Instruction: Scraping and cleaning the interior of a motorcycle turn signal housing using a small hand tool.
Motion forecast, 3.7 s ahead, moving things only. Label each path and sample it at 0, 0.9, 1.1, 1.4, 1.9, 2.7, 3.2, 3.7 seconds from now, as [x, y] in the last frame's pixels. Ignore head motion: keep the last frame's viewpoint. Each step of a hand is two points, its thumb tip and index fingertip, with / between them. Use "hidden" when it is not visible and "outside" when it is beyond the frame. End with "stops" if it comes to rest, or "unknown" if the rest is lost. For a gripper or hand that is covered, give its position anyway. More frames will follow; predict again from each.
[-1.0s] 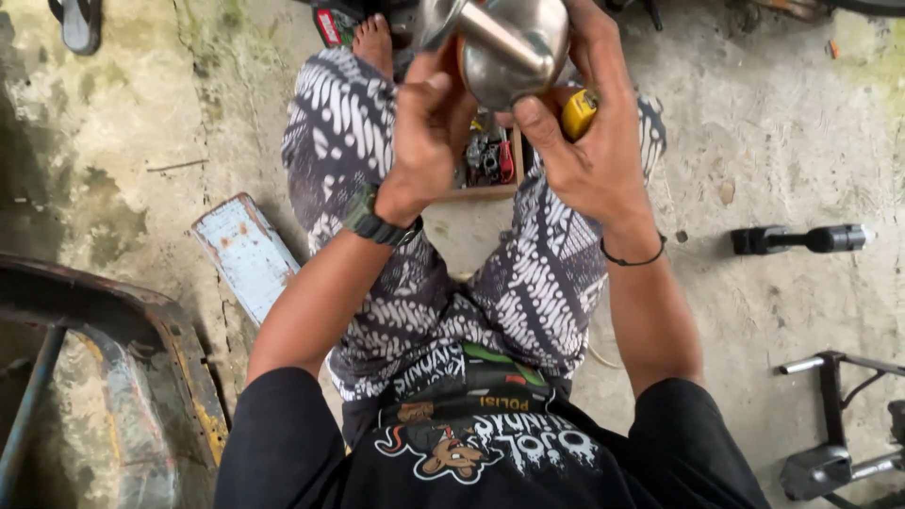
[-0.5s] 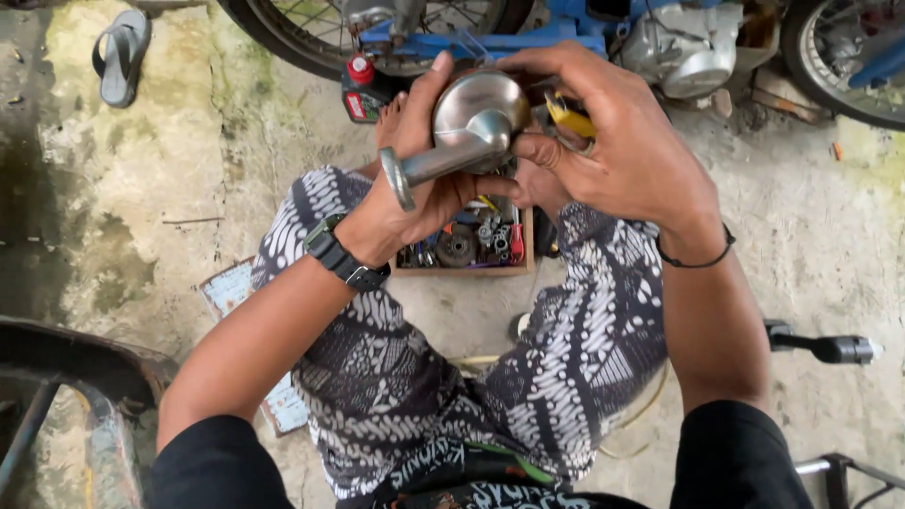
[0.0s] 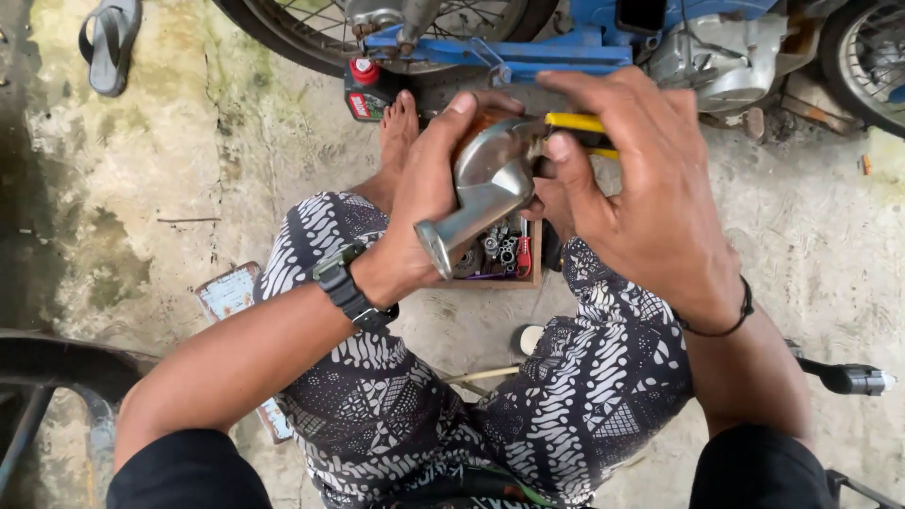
chrome turn signal housing with amber lens: [491, 177] [476, 179] [474, 179] [473, 183] [446, 189] [438, 184] [463, 208] [455, 200]
yellow utility knife: [577, 127] [518, 149] hidden hidden hidden hidden [547, 161] [492, 253]
left hand: [468, 102]/[519, 112] [456, 118]/[489, 114] [453, 119]/[483, 115] [448, 118]/[480, 117] [411, 129]/[456, 126] [409, 127]/[450, 120] [439, 156]/[471, 153] [426, 151]/[439, 144]
right hand: [557, 144]/[548, 89] [478, 162]/[518, 155] [471, 169]/[514, 164] [470, 166]/[514, 164] unknown

